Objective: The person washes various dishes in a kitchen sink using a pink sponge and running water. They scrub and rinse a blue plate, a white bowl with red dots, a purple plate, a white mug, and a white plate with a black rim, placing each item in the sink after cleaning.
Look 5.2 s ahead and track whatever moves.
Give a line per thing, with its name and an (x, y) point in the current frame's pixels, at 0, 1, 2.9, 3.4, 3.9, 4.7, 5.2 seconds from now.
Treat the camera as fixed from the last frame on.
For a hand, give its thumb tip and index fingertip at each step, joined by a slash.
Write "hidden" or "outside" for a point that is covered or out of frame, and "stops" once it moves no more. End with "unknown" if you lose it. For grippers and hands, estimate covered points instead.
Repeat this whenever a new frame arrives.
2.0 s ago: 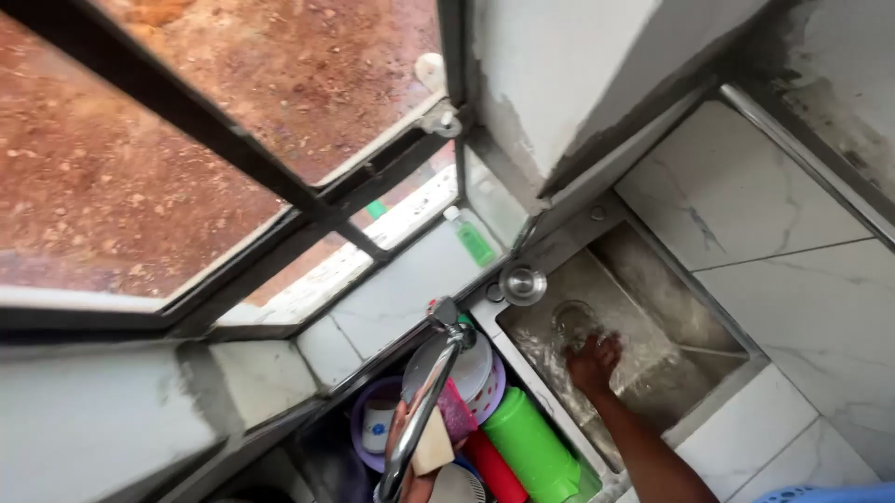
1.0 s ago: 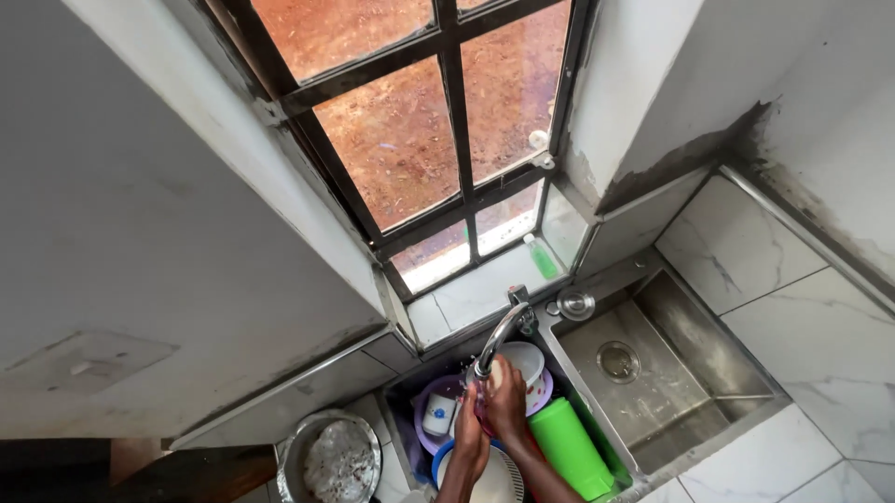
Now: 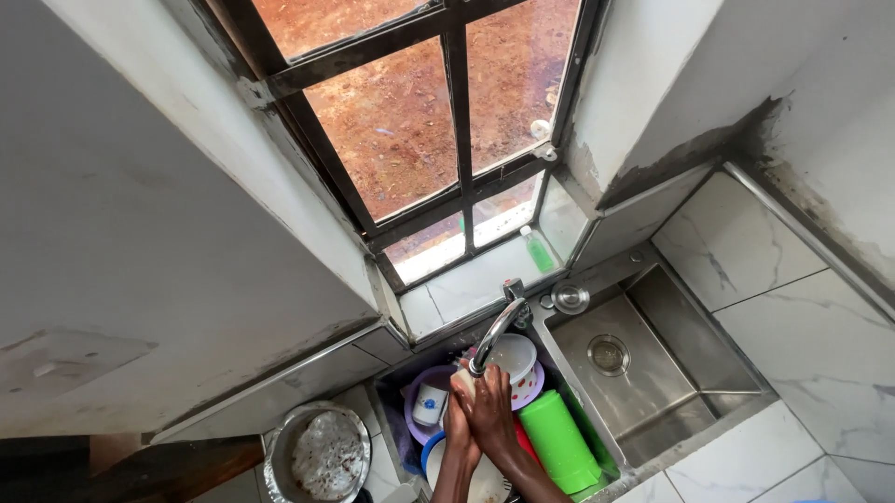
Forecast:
pink sponge: (478, 402) (469, 410) (490, 378) (487, 393) (489, 399) (492, 408) (476, 406)
beige soap bar: (466, 380) (444, 310) (452, 298) stops
left hand: (453, 399)/(468, 386) (455, 400)/(462, 391) (483, 363)/(478, 355) (480, 383)/(466, 370) unknown
right hand: (458, 385)/(468, 365) (432, 325)/(434, 293) (621, 328)/(615, 320) (569, 335)/(594, 317) (598, 388)/(592, 390) (588, 360)/(599, 337) (609, 346)/(601, 339)

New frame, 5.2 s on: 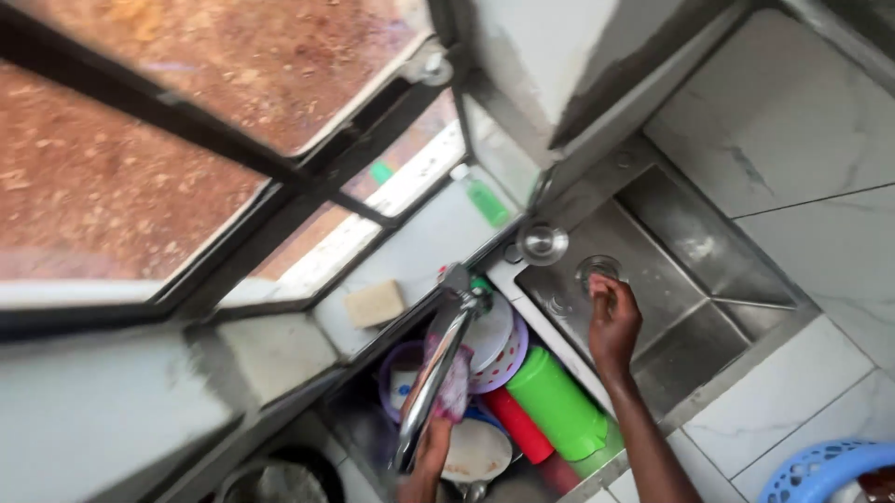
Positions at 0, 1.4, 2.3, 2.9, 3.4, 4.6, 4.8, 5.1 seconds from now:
pink sponge: (453, 383) (491, 405) (456, 404) (443, 465) (450, 445) (396, 394) (373, 417) (467, 387)
blue plastic plate: (482, 418) (452, 407) (434, 413) (423, 404) (417, 413) (439, 473) (441, 470) (433, 408)
left hand: (449, 411)/(426, 387) (436, 432)/(437, 422) (382, 421)/(400, 408) (380, 400)/(388, 383) (388, 410)/(382, 387) (395, 472)/(387, 419) (401, 487)/(390, 421) (404, 433)/(396, 399)
right hand: (596, 292)/(585, 285) (481, 394)/(479, 385) (442, 422)/(427, 409) outside/(416, 467) (467, 464)/(439, 456) (406, 437)/(390, 421) (413, 441)/(381, 433) (466, 415)/(465, 374)

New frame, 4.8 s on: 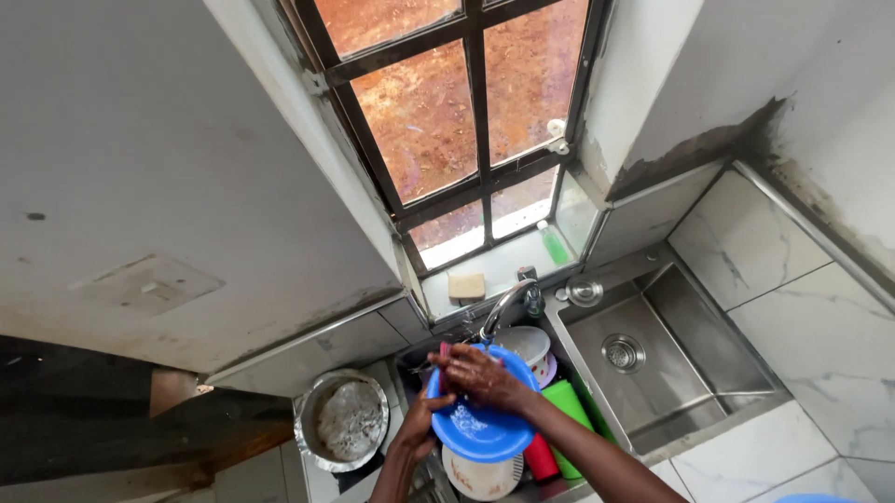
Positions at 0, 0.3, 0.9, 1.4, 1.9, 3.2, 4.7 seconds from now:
pink sponge: (446, 355) (518, 351) (505, 359) (512, 386) (535, 410) (487, 380) (507, 379)
blue plastic plate: (484, 404) (483, 371) (490, 381) (528, 435) (512, 409) (524, 422) (529, 441)
left hand: (458, 396)/(455, 364) (462, 376)/(457, 361) (463, 387)/(463, 367) (496, 419)/(497, 408) (501, 391)/(486, 381) (482, 396)/(490, 411) (500, 417)/(507, 404)
right hand: (467, 384)/(448, 368) (511, 370)/(519, 342) (502, 350)/(508, 334) (510, 392)/(505, 365) (536, 411)/(533, 378) (482, 396)/(484, 370) (508, 388)/(501, 378)

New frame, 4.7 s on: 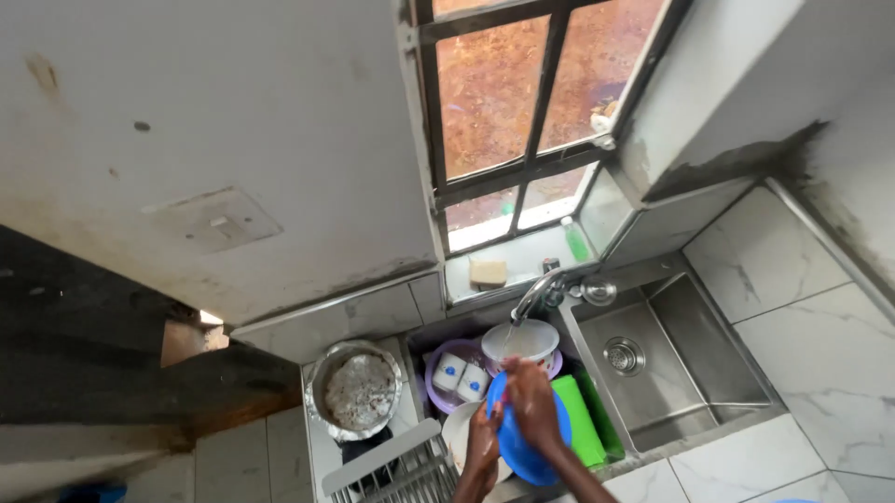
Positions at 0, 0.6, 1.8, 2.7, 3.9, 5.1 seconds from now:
pink sponge: (512, 369) (569, 406) hidden (574, 431) hidden hidden
blue plastic plate: (529, 429) (520, 407) (521, 377) (532, 412) (533, 450) (538, 467)
metal sink drain stopper: (598, 291) (598, 291) (598, 291) (598, 291) (603, 312) (621, 361)
left hand: (503, 404)/(510, 393) (480, 379)/(488, 377) (503, 364)/(496, 360) (512, 421)/(510, 410) (519, 413)/(520, 422) (523, 428)/(510, 436)
right hand: (513, 377)/(505, 367) (546, 402)/(544, 387) (566, 389)/(554, 385) (565, 405)/(580, 421) (608, 322)/(611, 321) (617, 384)/(607, 360)

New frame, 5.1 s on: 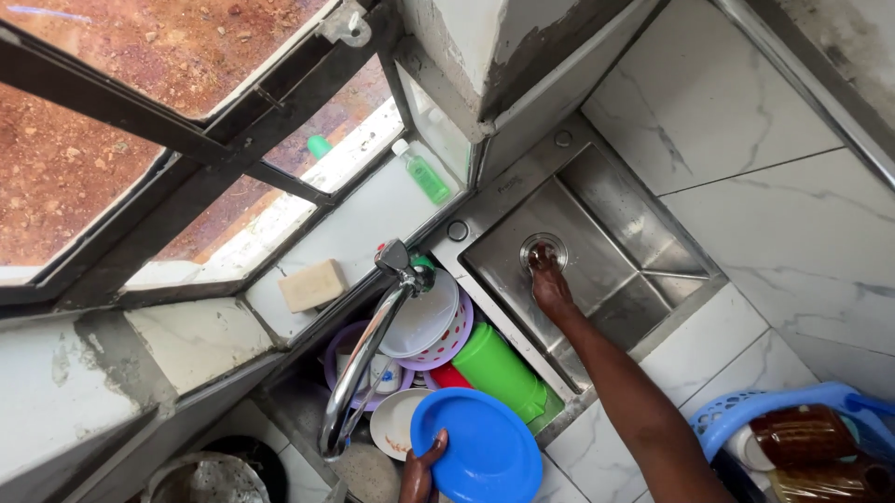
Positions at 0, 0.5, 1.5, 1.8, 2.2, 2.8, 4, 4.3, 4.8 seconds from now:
pink sponge: hidden hidden (422, 398) hidden hidden hidden hidden (368, 460) outside
blue plastic plate: (477, 449) (483, 396) (556, 256) stops
white bowl with red dots: (417, 316) (417, 316) (417, 316) (417, 316) (404, 364) (399, 401) (373, 469) (372, 472) (371, 455)
small purple plate: (452, 344) (452, 344) (452, 344) (452, 344) (407, 407) (412, 426) (439, 451) stops
left hand: (444, 429)/(438, 422) (447, 401)/(446, 393) (381, 407)/(406, 378) (373, 435)/(382, 411) (365, 433)/(367, 400) (374, 418)/(358, 400) (307, 501)/(305, 451) outside/(294, 462) (307, 473)/(305, 426)
right hand: (544, 277)/(528, 253) (512, 374)/(507, 337) (408, 424)/(414, 368) (424, 349)/(416, 345) (417, 372)/(407, 344) (404, 397)/(401, 363) outside (366, 501)/(357, 475) outside/(367, 498)

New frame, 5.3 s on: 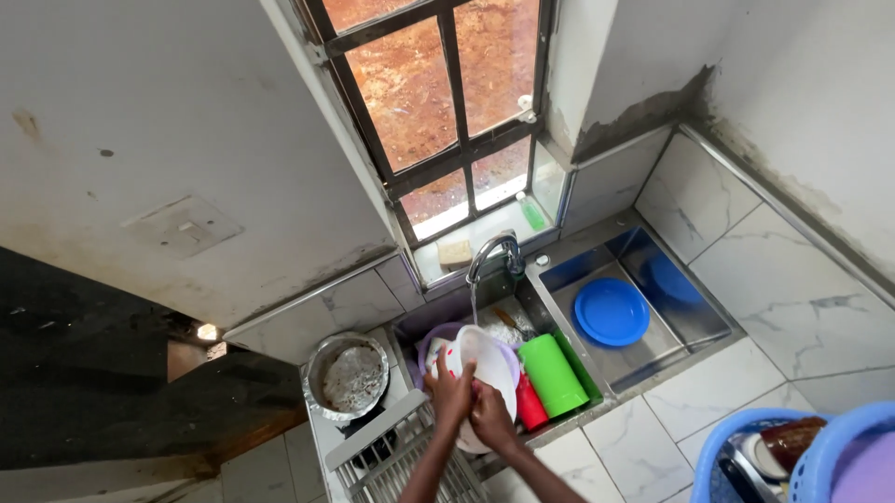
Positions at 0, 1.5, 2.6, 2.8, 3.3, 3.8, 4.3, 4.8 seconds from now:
pink sponge: hidden (483, 410) (450, 365) (457, 382) (472, 385) (473, 393) (469, 379) (456, 379)
white bowl with red dots: (482, 370) (474, 382) (473, 368) (462, 360) (467, 360) (487, 378) (474, 386) (472, 365)
left hand: (468, 352)/(440, 340) (443, 356)/(437, 346) (433, 356)/(429, 336) (430, 354)/(420, 334) (439, 338)/(430, 326) (460, 358)/(434, 344) (446, 347)/(444, 343) (437, 338)/(437, 333)
right hand: (467, 406)/(458, 399) (486, 423)/(467, 411) (444, 387)/(438, 374) (456, 379)/(459, 370) (454, 403)/(454, 396) (469, 413)/(461, 398) (458, 426)/(448, 381) (459, 406)/(446, 389)

